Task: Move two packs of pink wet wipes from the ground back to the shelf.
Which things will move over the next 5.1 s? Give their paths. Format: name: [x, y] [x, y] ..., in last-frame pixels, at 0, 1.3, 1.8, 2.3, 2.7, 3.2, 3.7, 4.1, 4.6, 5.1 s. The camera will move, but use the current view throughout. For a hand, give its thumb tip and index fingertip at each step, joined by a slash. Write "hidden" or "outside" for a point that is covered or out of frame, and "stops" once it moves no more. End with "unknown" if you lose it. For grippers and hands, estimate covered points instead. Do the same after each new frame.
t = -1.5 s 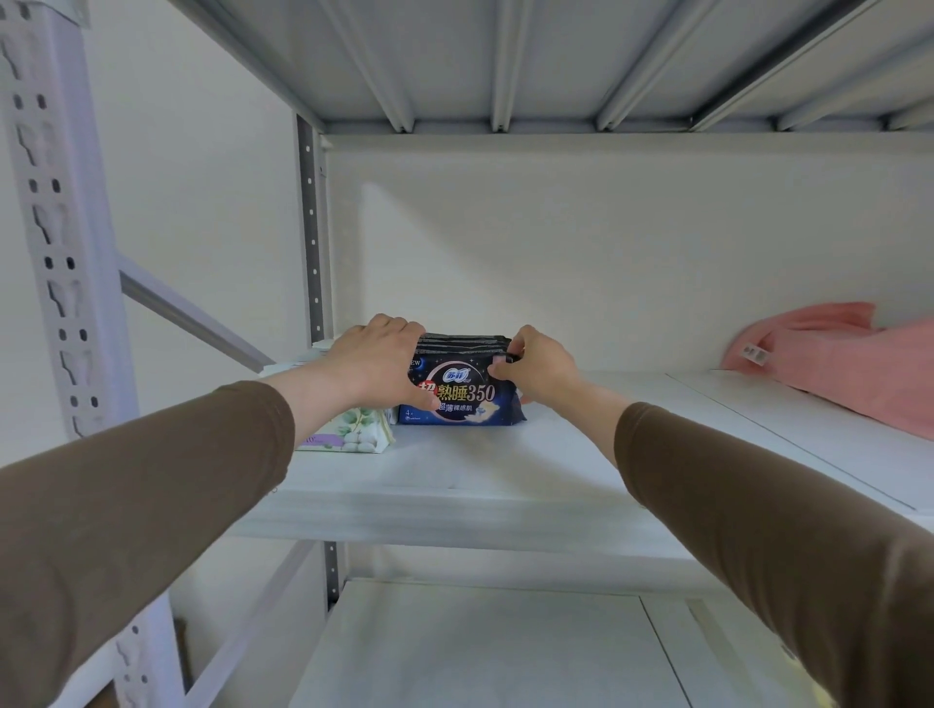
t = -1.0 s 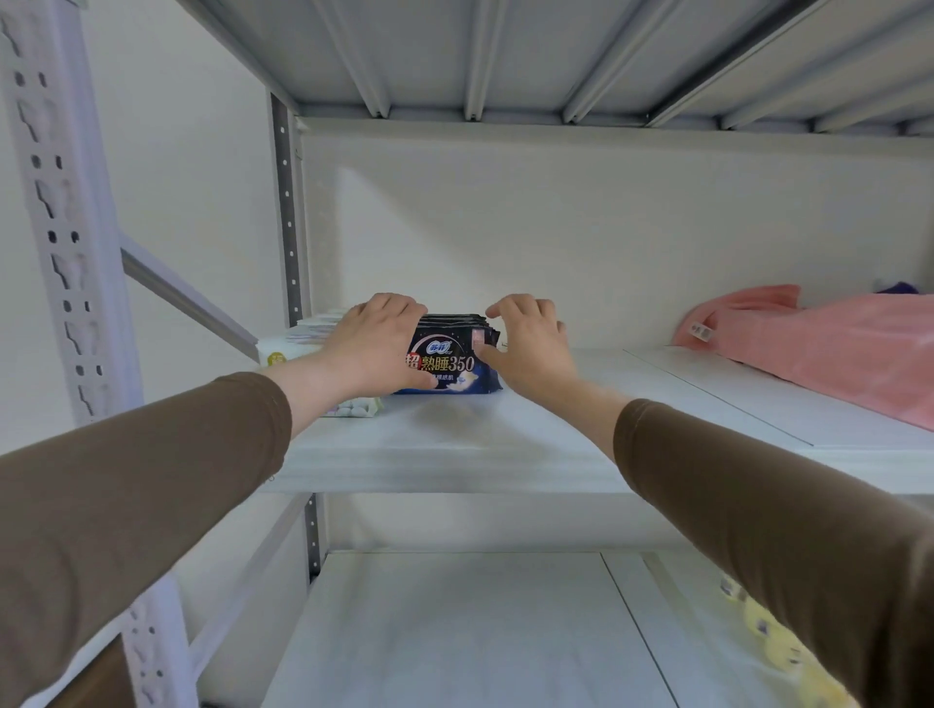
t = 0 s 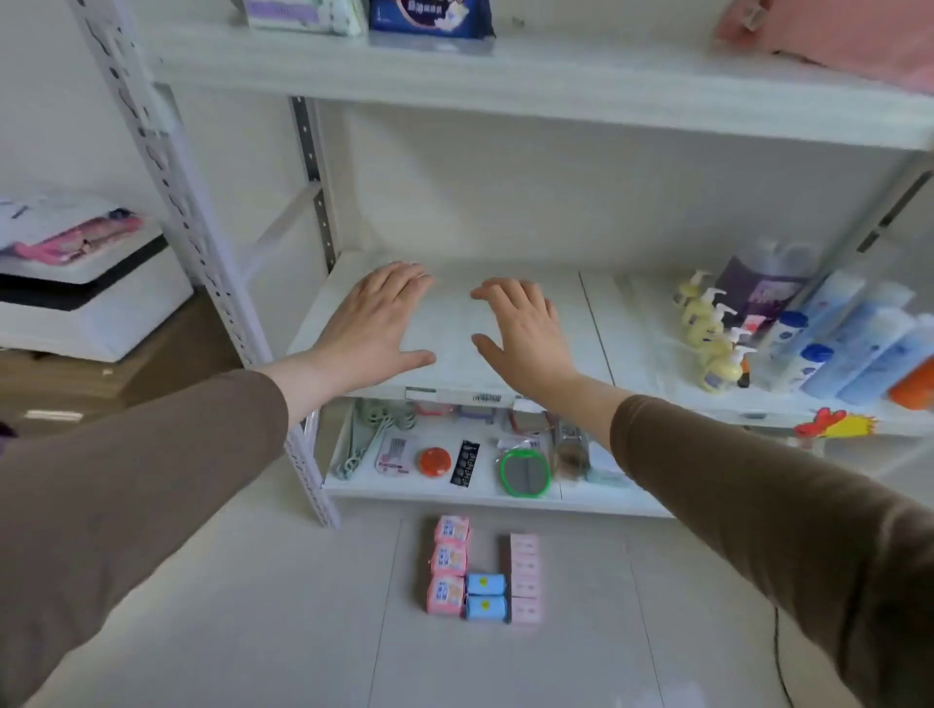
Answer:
pink wipes pack with bear: [448, 559] [448, 559] [448, 559] [450, 559] [434, 567] [416, 568] [396, 515] [375, 416] [312, 196] outside
pink wipes pack with bear: [445, 594] [445, 594] [445, 594] [442, 594] [431, 616] [429, 620] [450, 538] [462, 434] [494, 183] outside
left hand: [436, 355]/[429, 274] [407, 589]/[404, 557] [434, 577]/[435, 550] [445, 569]/[451, 549] [431, 587]/[432, 561] [410, 588]/[414, 557] [393, 535]/[394, 493] [373, 445]/[375, 383] [316, 227]/[307, 119] outside
right hand: [478, 336]/[477, 294] [448, 608]/[463, 582] [446, 605]/[461, 577] [435, 610]/[454, 584] [429, 639]/[443, 600] [425, 639]/[439, 610] [443, 558]/[462, 521] [454, 453]/[482, 401] [484, 187]/[538, 106] outside

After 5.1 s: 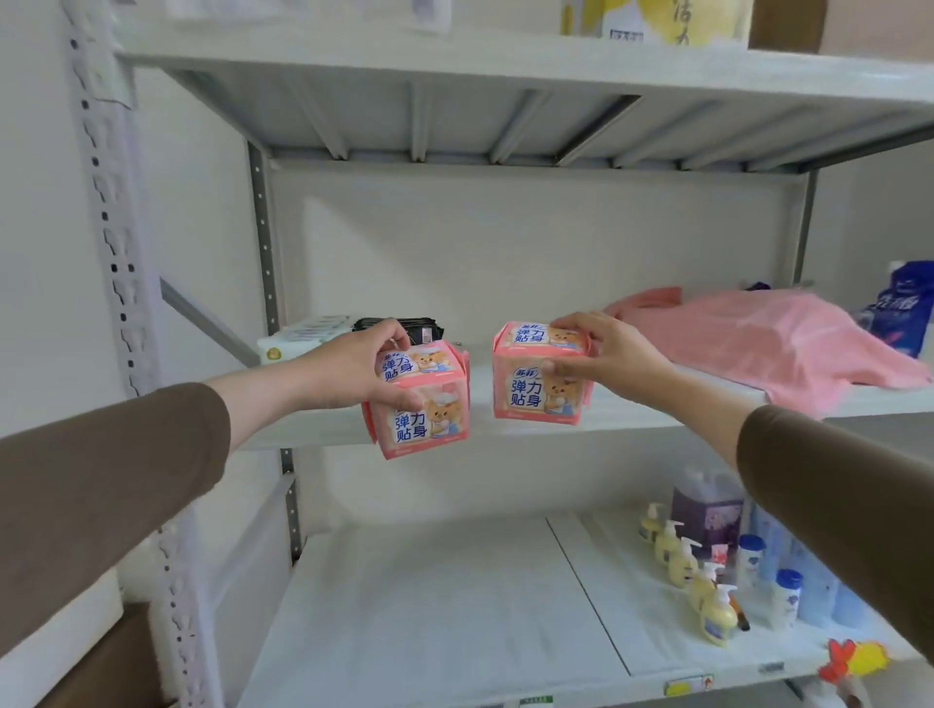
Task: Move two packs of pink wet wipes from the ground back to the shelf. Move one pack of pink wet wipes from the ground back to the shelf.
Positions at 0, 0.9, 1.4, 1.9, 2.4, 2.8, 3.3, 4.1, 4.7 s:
pink wipes pack with bear: [419, 400] [472, 309] [469, 320] [461, 321] [459, 320] [461, 318] [460, 316] hidden hidden
pink wipes pack with bear: [541, 374] [526, 352] [483, 350] [473, 342] stops
left hand: [428, 408]/[409, 355] [478, 307]/[466, 284] [471, 330]/[466, 312] [458, 326]/[459, 320] [462, 318]/[460, 320] [470, 309]/[458, 322] [463, 303]/[458, 287] [503, 400]/[497, 356] [443, 676]/[438, 595]
right hand: [542, 367]/[549, 329] [529, 345]/[532, 326] [487, 341]/[488, 327] [474, 336]/[472, 325] [469, 333]/[466, 322] [468, 333]/[466, 321] [485, 319]/[498, 297] [536, 404]/[538, 373] [498, 657]/[496, 600]

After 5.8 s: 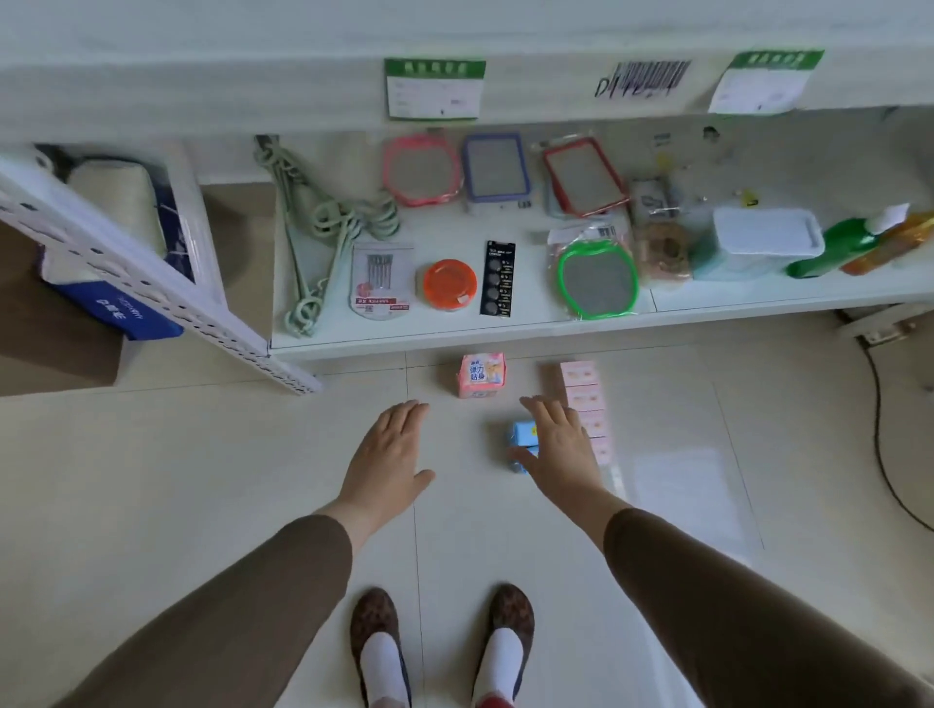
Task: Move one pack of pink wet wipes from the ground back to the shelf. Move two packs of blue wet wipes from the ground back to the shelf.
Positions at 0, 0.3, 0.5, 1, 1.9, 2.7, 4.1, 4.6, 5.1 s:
pink wipes pack with bear: [482, 374] [482, 374] [482, 374] [471, 383] [668, 207] hidden hidden hidden hidden
left hand: [433, 468]/[423, 402] [443, 436]/[434, 385] [446, 421]/[438, 373] [446, 410]/[437, 362] [567, 382]/[499, 40] unknown
right hand: [514, 448]/[523, 401] [490, 419]/[504, 375] [484, 407]/[496, 361] [483, 397]/[484, 361] [730, 311]/[807, 25] unknown

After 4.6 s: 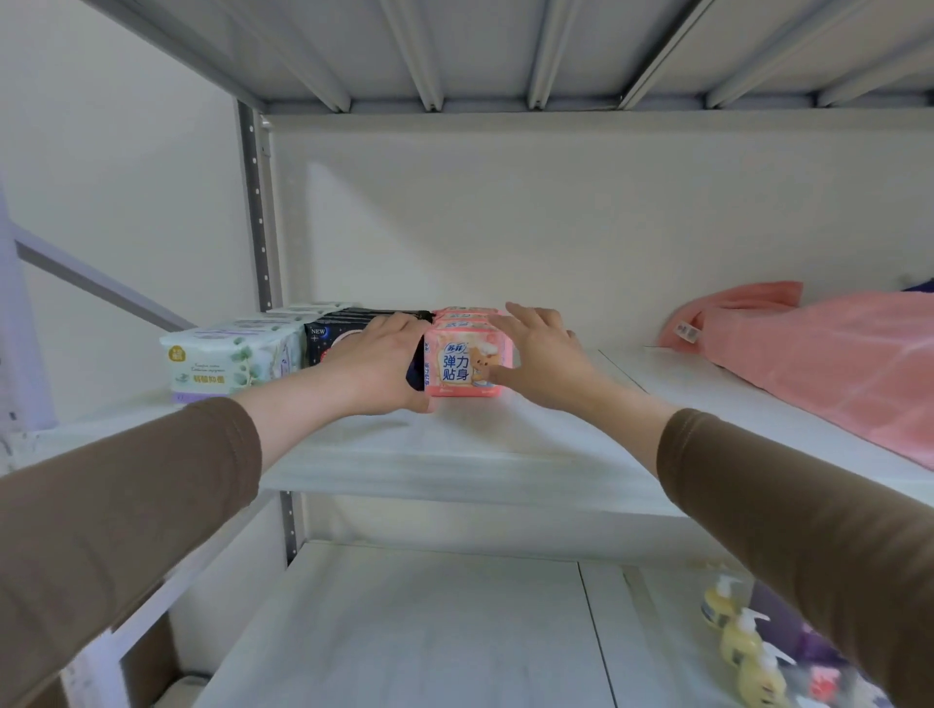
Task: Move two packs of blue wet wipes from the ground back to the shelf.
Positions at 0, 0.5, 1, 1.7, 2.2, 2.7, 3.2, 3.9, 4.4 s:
left hand: [438, 403]/[435, 327] [395, 515]/[401, 401] outside outside outside outside outside outside outside
right hand: [484, 367]/[492, 311] [451, 468]/[456, 398] outside outside outside outside outside outside outside

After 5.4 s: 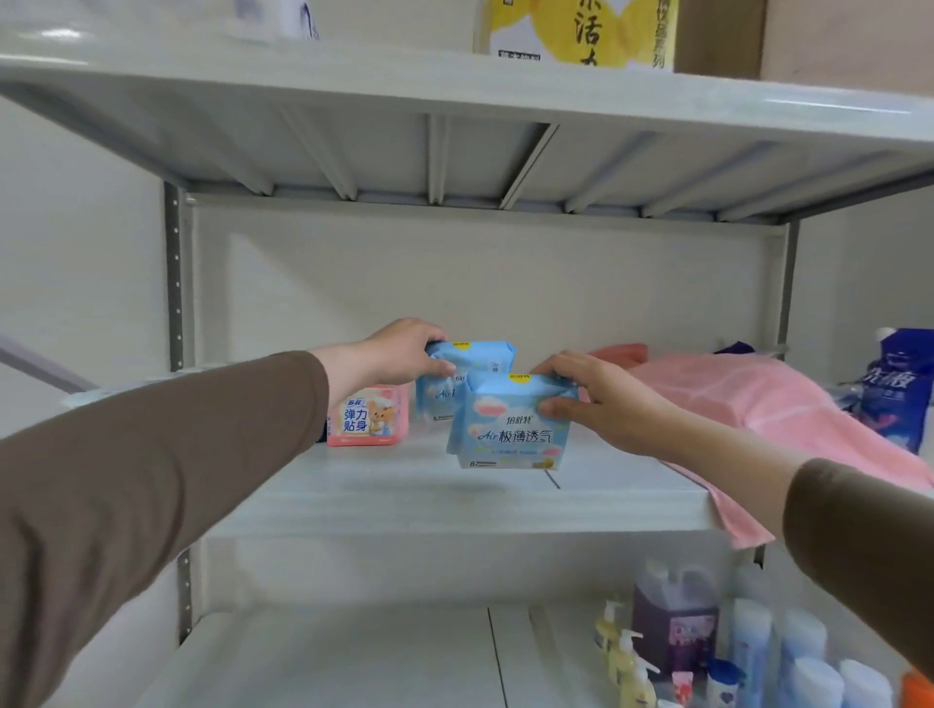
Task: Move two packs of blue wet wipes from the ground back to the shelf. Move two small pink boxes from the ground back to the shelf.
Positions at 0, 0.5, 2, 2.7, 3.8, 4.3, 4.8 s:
light blue wipes pack: [466, 374] [452, 368] [429, 378] [408, 402] hidden hidden hidden
light blue wipes pack: [511, 422] [469, 403] [442, 409] stops
left hand: [452, 370]/[438, 365] [441, 373]/[444, 369] [432, 372]/[418, 387] [430, 365]/[437, 349] [432, 555]/[434, 497] outside outside
right hand: [542, 406]/[533, 390] [492, 389]/[487, 378] [460, 391]/[453, 368] [464, 383]/[463, 360] [488, 547]/[486, 494] outside outside

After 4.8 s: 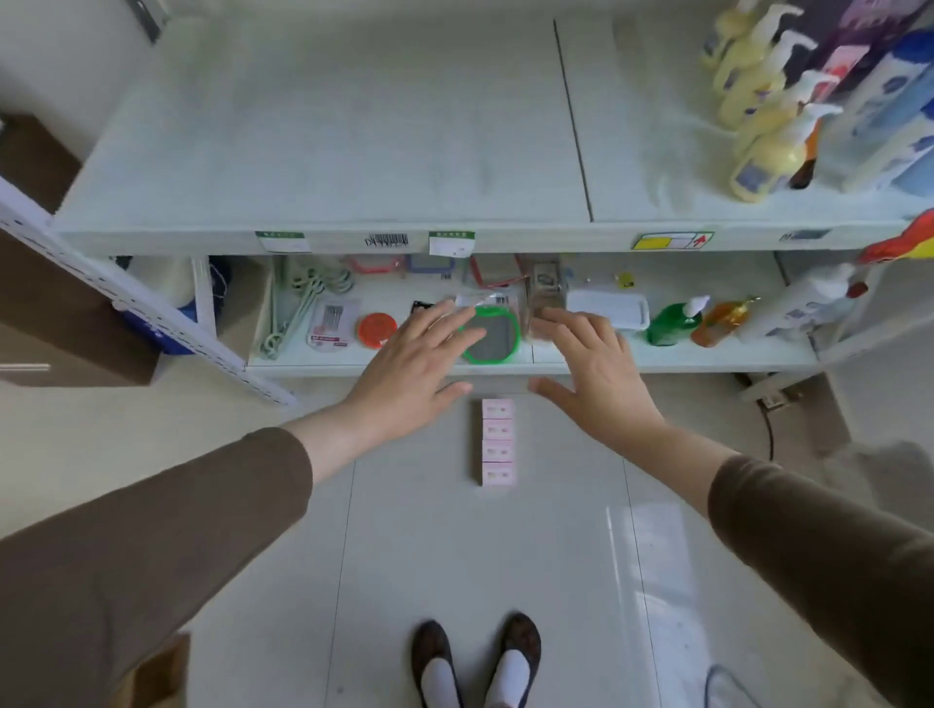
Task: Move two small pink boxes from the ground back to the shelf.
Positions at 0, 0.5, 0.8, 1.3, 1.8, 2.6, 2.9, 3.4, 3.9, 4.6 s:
small pink box: [498, 453] [498, 453] [498, 453] [498, 453] [497, 455] [498, 445] [524, 386] [662, 10] hidden hidden
small pink box: [498, 474] [498, 474] [498, 474] [498, 474] [503, 486] [534, 473] [583, 421] outside hidden hidden
left hand: [470, 381]/[480, 327] [472, 466]/[482, 433] [470, 471]/[476, 440] [482, 469]/[489, 445] [484, 463]/[493, 447] [484, 453]/[484, 430] [506, 395]/[503, 363] [566, 56]/outside unknown
right hand: [532, 381]/[536, 324] [519, 467]/[522, 432] [518, 486]/[521, 455] [505, 492]/[505, 463] [512, 509]/[513, 487] [540, 488]/[545, 456] [580, 435]/[587, 391] [919, 139]/outside unknown

